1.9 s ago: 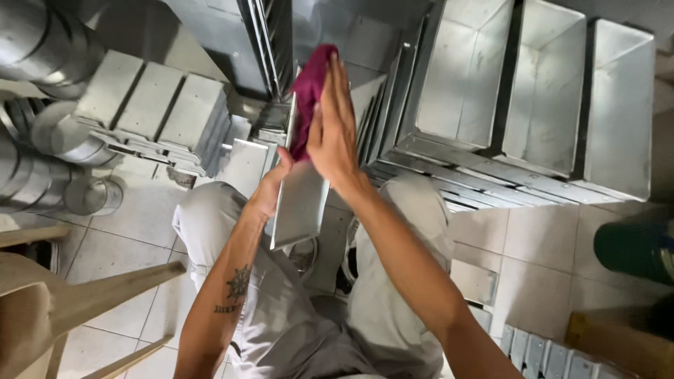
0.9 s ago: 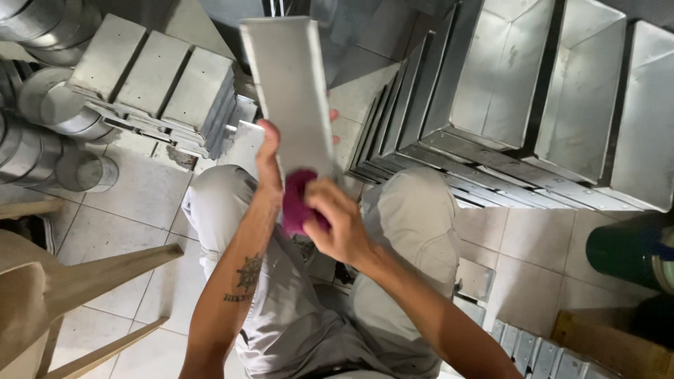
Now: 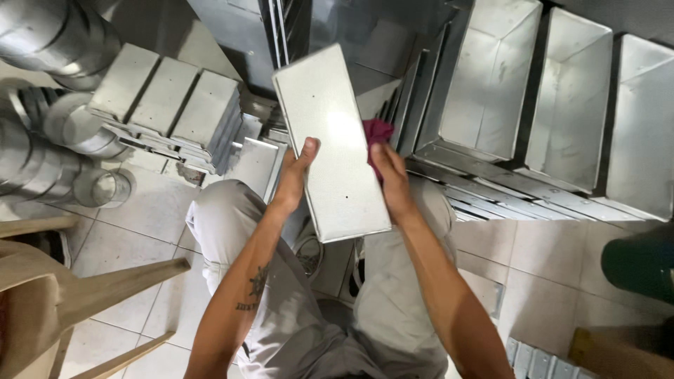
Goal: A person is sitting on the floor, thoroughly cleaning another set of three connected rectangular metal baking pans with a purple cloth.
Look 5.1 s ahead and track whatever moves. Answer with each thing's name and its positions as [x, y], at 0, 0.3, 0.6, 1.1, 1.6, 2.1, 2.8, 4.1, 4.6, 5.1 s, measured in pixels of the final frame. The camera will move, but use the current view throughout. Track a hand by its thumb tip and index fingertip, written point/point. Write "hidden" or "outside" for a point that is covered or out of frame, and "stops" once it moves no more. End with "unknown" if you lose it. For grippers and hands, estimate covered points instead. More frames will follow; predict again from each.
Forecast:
flat rectangular metal pan lid: [334, 145] [323, 147] [312, 163] [327, 192] [321, 199] [297, 168] [297, 163] [318, 191] [296, 162] [288, 159]
purple cloth: [377, 142] [353, 164] [314, 171] [330, 136] [335, 148] [303, 184] [321, 154] [326, 140] [306, 202] [305, 229]
left hand: [313, 138]/[320, 148] [322, 130]/[276, 95] [310, 133]/[309, 111] [329, 160]/[343, 168] [325, 160]/[332, 157] [283, 147]/[322, 142] [272, 151]/[306, 129] [305, 158]/[338, 165] [282, 156]/[312, 140] [271, 147]/[302, 131]
right hand: [369, 150]/[358, 147] [341, 177]/[341, 173] [325, 189]/[318, 154] [336, 157]/[333, 126] [345, 166]/[340, 138] [324, 190]/[314, 168] [320, 182]/[328, 147] [327, 152]/[323, 128] [307, 213]/[303, 207] [309, 234]/[307, 227]

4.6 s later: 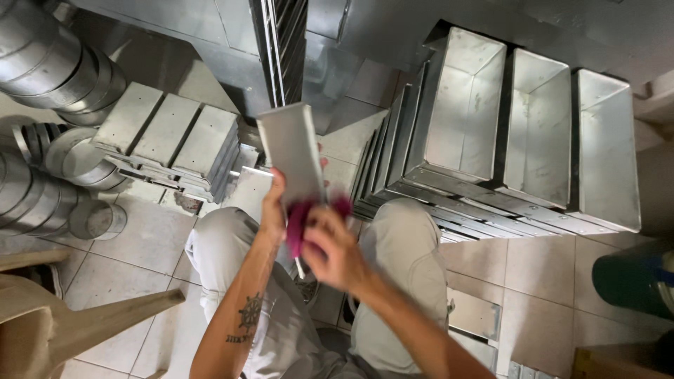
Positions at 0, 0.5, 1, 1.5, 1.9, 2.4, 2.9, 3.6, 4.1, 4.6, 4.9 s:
flat rectangular metal pan lid: [297, 184] [290, 182] [297, 186] [298, 191] [294, 194] [319, 200] [319, 212] [322, 216] [312, 203] [305, 194] [297, 192]
purple cloth: [307, 221] [307, 247] [336, 200] [339, 213] [341, 238] [333, 237] [318, 187] [326, 166] [327, 184] [314, 226] [332, 228]
left hand: [285, 178]/[311, 165] [275, 170]/[302, 156] [268, 171]/[304, 154] [265, 172]/[314, 151] [245, 171]/[284, 157] [330, 182]/[299, 137] [303, 176]/[333, 184] [303, 186]/[339, 186] [295, 181]/[328, 167] [280, 184]/[313, 158] [271, 173]/[308, 156]
right hand: [309, 231]/[305, 225] [311, 252]/[310, 245] [338, 202]/[338, 189] [332, 208]/[332, 203] [339, 237]/[335, 232] [331, 241]/[332, 241] [315, 204]/[319, 171] [320, 195]/[328, 160] [313, 211]/[322, 171] [313, 243]/[313, 202] [334, 225]/[338, 202]

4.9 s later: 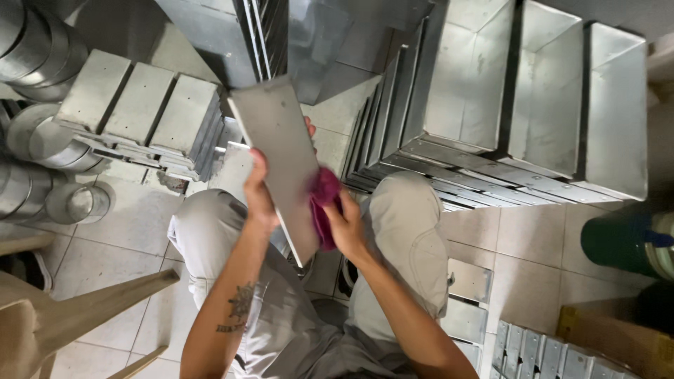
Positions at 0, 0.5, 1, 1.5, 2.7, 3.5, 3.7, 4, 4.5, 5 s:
flat rectangular metal pan lid: [284, 168] [314, 157] [315, 208] [313, 201] [246, 162] [300, 157] [320, 176] [307, 170] [318, 182] [322, 178]
purple cloth: [324, 205] [340, 212] [324, 160] [310, 156] [364, 208] [321, 210] [322, 172] [314, 198] [341, 136] [327, 146]
left hand: [255, 149]/[295, 129] [294, 146]/[253, 109] [328, 168]/[338, 156] [302, 155]/[321, 171] [209, 141]/[243, 122] [313, 157]/[278, 113] [304, 168]/[318, 142] [295, 157]/[333, 153] [305, 168]/[334, 161] [308, 170]/[332, 161]
right hand: [326, 202]/[329, 177] [334, 208]/[341, 184] [313, 183]/[325, 138] [318, 153]/[318, 118] [378, 224]/[374, 216] [315, 226]/[314, 214] [315, 193]/[318, 157] [306, 214]/[308, 178] [334, 151]/[334, 123] [325, 172]/[327, 139]

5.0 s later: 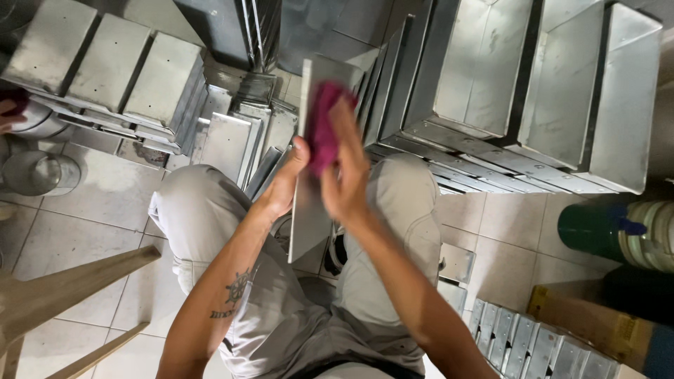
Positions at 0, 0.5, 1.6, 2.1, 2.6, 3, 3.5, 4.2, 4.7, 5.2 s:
flat rectangular metal pan lid: [318, 160] [308, 149] [293, 143] [292, 157] [263, 140] [220, 137] [257, 146] [316, 179] [308, 189] [310, 191]
purple cloth: [326, 126] [304, 163] [329, 181] [304, 209] [295, 217] [366, 217] [303, 192] [324, 162] [343, 138] [351, 132]
left hand: [305, 151]/[329, 142] [275, 136]/[319, 121] [253, 120]/[290, 114] [308, 143]/[276, 92] [220, 126]/[260, 103] [148, 126]/[207, 77] [207, 128]/[260, 87] [300, 139]/[325, 182] [300, 156]/[324, 148] [316, 156]/[324, 144]
right hand: [323, 154]/[327, 118] [294, 198]/[300, 158] [326, 164]/[326, 174] [297, 210]/[298, 203] [303, 217]/[294, 192] [370, 233]/[372, 229] [308, 228]/[300, 206] [313, 175]/[317, 158] [341, 134]/[352, 119] [343, 133]/[350, 128]

